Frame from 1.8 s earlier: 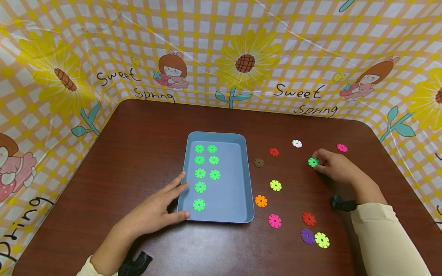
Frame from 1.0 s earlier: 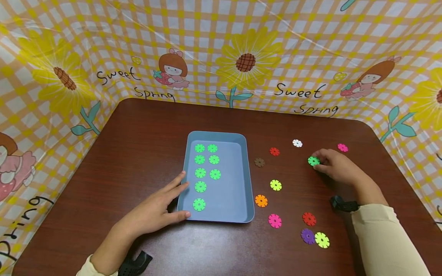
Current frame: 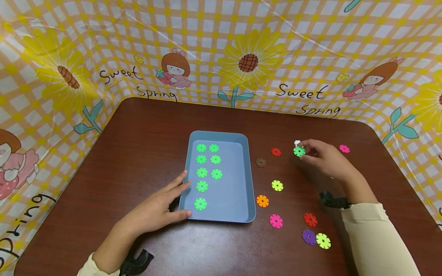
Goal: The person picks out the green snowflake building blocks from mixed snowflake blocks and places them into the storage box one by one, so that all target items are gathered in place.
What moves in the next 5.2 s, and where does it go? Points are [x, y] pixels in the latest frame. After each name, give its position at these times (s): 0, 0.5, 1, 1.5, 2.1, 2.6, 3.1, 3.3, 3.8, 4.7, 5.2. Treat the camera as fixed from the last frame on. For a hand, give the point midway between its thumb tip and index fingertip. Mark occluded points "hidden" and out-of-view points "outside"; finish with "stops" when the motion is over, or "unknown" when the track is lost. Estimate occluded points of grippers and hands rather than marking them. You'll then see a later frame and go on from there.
green snowflake block: [299, 151] [287, 151] [272, 152] [252, 160] [237, 169] [224, 177] [218, 184] [217, 186] stops
right hand: [309, 152] [297, 152] [282, 155] [263, 164] [249, 171] [236, 177] [229, 185] stops

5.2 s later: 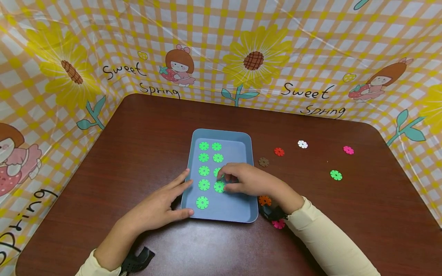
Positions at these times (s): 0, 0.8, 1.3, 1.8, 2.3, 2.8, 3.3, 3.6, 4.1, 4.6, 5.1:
right hand: [233, 184] [266, 175] [295, 179] [325, 177] [344, 178] [345, 178] [343, 182] [343, 182] [343, 182] [343, 181] [337, 180]

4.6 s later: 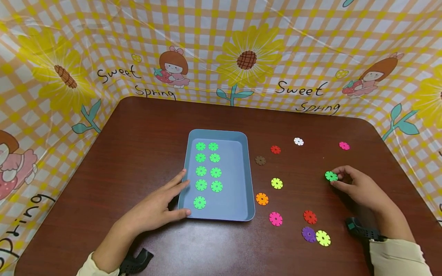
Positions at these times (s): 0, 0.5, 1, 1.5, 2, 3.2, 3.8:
green snowflake block: [331, 176] [323, 175] [313, 175] [301, 175] [289, 176] [243, 183] [226, 194]
right hand: [340, 177] [333, 176] [322, 176] [312, 177] [300, 177] [257, 184] [239, 194]

